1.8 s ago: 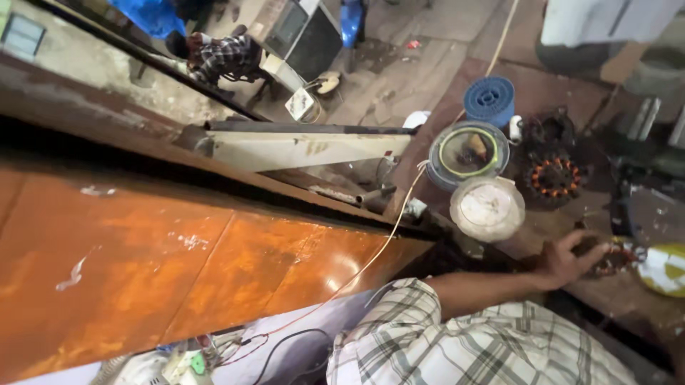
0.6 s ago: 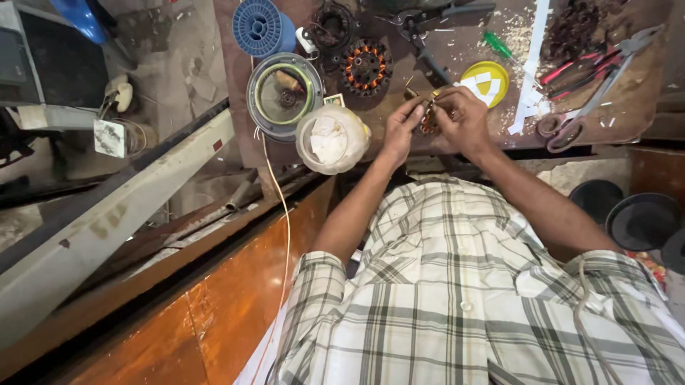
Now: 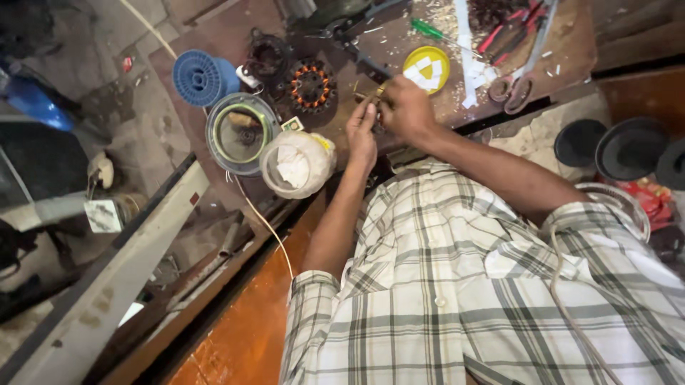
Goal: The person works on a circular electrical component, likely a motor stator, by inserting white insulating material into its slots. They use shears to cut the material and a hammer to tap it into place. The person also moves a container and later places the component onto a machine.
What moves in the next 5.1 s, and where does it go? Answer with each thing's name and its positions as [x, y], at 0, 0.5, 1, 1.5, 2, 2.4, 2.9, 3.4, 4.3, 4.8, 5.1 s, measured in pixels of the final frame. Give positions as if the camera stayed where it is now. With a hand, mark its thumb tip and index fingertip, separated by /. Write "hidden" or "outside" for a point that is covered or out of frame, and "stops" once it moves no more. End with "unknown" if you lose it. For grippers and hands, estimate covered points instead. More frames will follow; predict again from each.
left hand: [371, 100]/[375, 87] [371, 107]/[370, 94] [377, 105]/[365, 97] [377, 101]/[365, 91] [376, 93]/[384, 78] [377, 97]/[375, 80] [376, 101]/[365, 94] [387, 101]/[369, 82] [374, 96]/[369, 81] [374, 96]/[373, 86] [367, 99]/[365, 87]
right hand: [382, 107]/[383, 98] [385, 111]/[383, 97] [478, 89]/[467, 79] [437, 90]/[435, 71] [395, 100]/[398, 95] [387, 100]/[386, 89] [470, 75]/[466, 58] [458, 74]/[457, 60] [388, 104]/[388, 97] [377, 103]/[375, 86] [375, 107]/[370, 97]

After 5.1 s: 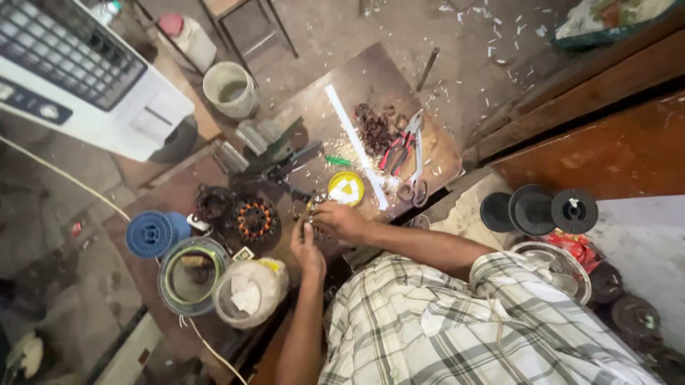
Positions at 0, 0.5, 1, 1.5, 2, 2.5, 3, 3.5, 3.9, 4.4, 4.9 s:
left hand: [306, 221]/[304, 212] [308, 217]/[300, 214] [305, 222]/[298, 216] [306, 217]/[300, 215] [309, 221]/[303, 212] [309, 213]/[308, 206] [308, 212]/[311, 201] [307, 211]/[310, 198] [305, 211]/[306, 200] [302, 217]/[303, 205] [311, 217]/[301, 214]
right hand: [314, 228]/[308, 220] [380, 195]/[380, 188] [378, 210]/[376, 203] [370, 208]/[372, 202] [386, 184]/[384, 174] [388, 186]/[376, 172] [329, 214]/[324, 208] [319, 212]/[319, 208] [314, 213]/[315, 210] [313, 219]/[311, 212] [399, 180]/[399, 180]

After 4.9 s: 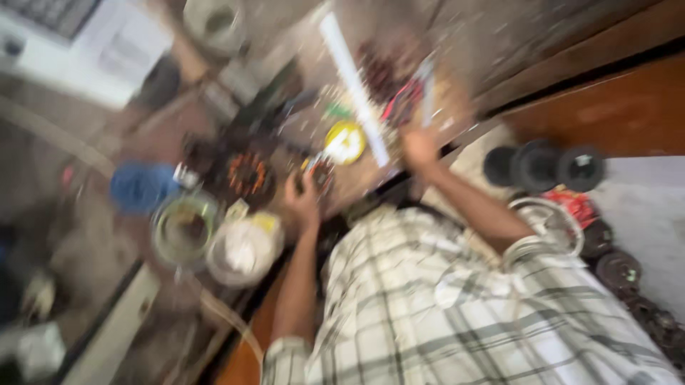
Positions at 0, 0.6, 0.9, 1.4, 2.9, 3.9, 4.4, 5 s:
left hand: [307, 172]/[297, 168] [304, 172]/[297, 168] [305, 171]/[295, 161] [303, 167]/[298, 156] [316, 170]/[313, 164] [304, 168]/[301, 154] [308, 171]/[296, 165] [309, 178]/[296, 176]
right hand: [404, 133]/[403, 133] [374, 137]/[373, 127] [337, 175]/[333, 168] [318, 166]/[313, 158] [325, 170]/[321, 170] [315, 168]/[309, 161] [353, 137]/[341, 124] [354, 135]/[359, 133]

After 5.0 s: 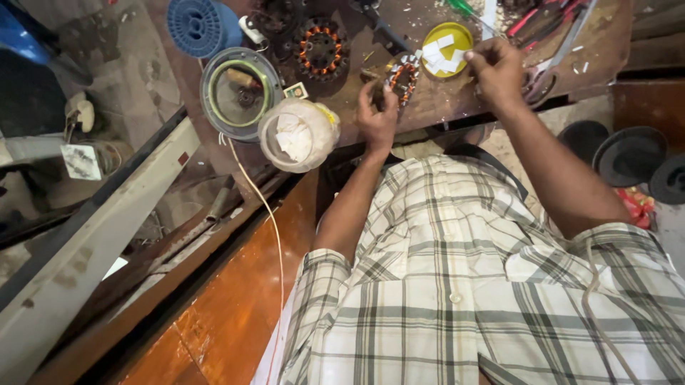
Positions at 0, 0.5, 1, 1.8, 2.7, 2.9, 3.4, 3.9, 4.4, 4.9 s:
large shears with pinkish handles: [554, 60] [554, 60] [556, 48] [410, 103] [408, 89] [408, 90] [514, 8] [527, 13] stops
left hand: [388, 82]/[374, 75] [387, 89]/[372, 80] [384, 72]/[383, 59] [382, 72]/[381, 61] [396, 73]/[395, 59] [394, 74]/[393, 60] [397, 78]/[399, 67] [385, 71]/[386, 59] [383, 68]/[388, 62] [388, 77]/[390, 66]
right hand: [461, 46]/[468, 45] [427, 85]/[428, 82] [514, 77]/[540, 63] [399, 144]/[404, 97] [403, 138]/[409, 84] [405, 137]/[405, 88] [504, 40]/[516, 19] [400, 102]/[399, 82] [403, 83]/[404, 68] [405, 75]/[404, 73]

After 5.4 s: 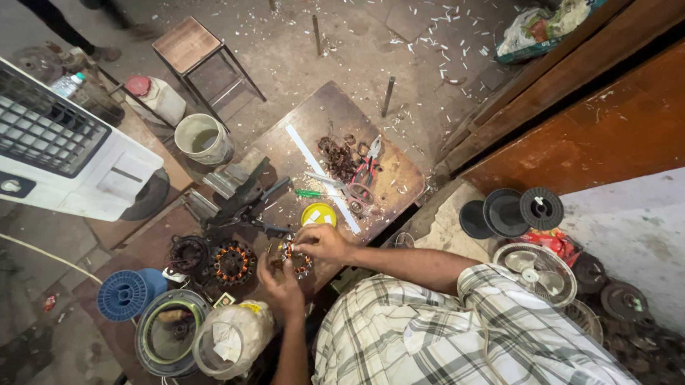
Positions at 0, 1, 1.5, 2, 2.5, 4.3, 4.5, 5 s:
copper-wound stator with white slot insulation: [294, 258] [293, 263] [293, 263] [294, 262] [295, 261] [309, 269] [284, 262] [280, 260]
left hand: [286, 262]/[270, 255] [279, 261]/[279, 251] [280, 260]/[280, 250] [278, 259]/[277, 248] [277, 260]/[275, 251] [293, 261]/[291, 262] [296, 259]/[286, 252] [260, 341]/[189, 383]
right hand: [298, 250]/[298, 246] [288, 261]/[289, 254] [288, 258]/[288, 254] [287, 264]/[283, 256] [279, 261]/[265, 245] [328, 257]/[319, 246] [339, 219]/[339, 211] [330, 197]/[330, 191]

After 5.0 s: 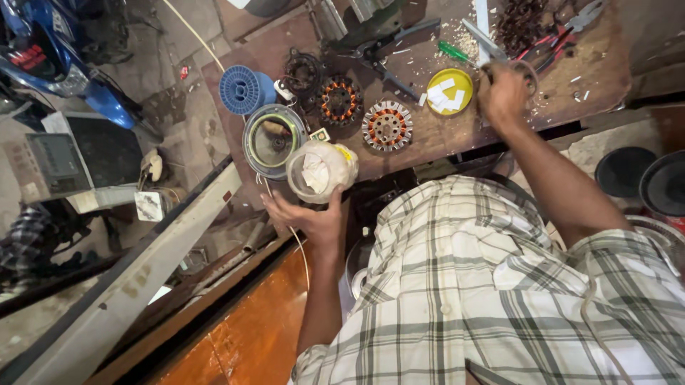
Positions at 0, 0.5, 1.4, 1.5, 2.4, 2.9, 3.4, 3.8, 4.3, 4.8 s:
translucent plastic jar: [322, 171] [325, 169] [338, 170] [355, 168] [468, 121] [473, 117] [444, 118] [427, 164] [442, 207] [427, 159]
yellow plastic lid: [448, 91] [448, 91] [448, 91] [448, 91] [537, 43] [497, 67] [453, 111] [474, 157] [488, 187] [448, 171]
bunch of white insulation paper pieces: [445, 95] [445, 95] [445, 95] [445, 95] [529, 44] hidden hidden hidden hidden hidden
left hand: [340, 187]/[277, 192] [343, 177]/[283, 175] [362, 176]/[308, 162] [381, 180]/[330, 157] [504, 117]/[462, 40] [506, 104]/[460, 29] [445, 157]/[409, 96] [385, 134]/[433, 133] [375, 202]/[385, 188] [424, 299]/[429, 287]
right hand: [476, 70]/[479, 62] [478, 62]/[482, 55] [472, 71]/[486, 56] [477, 69]/[489, 63] [564, 38]/[569, 42] [510, 117]/[502, 95] [437, 139]/[442, 94] [463, 183]/[465, 138] [476, 191]/[468, 162] [445, 141]/[435, 152]

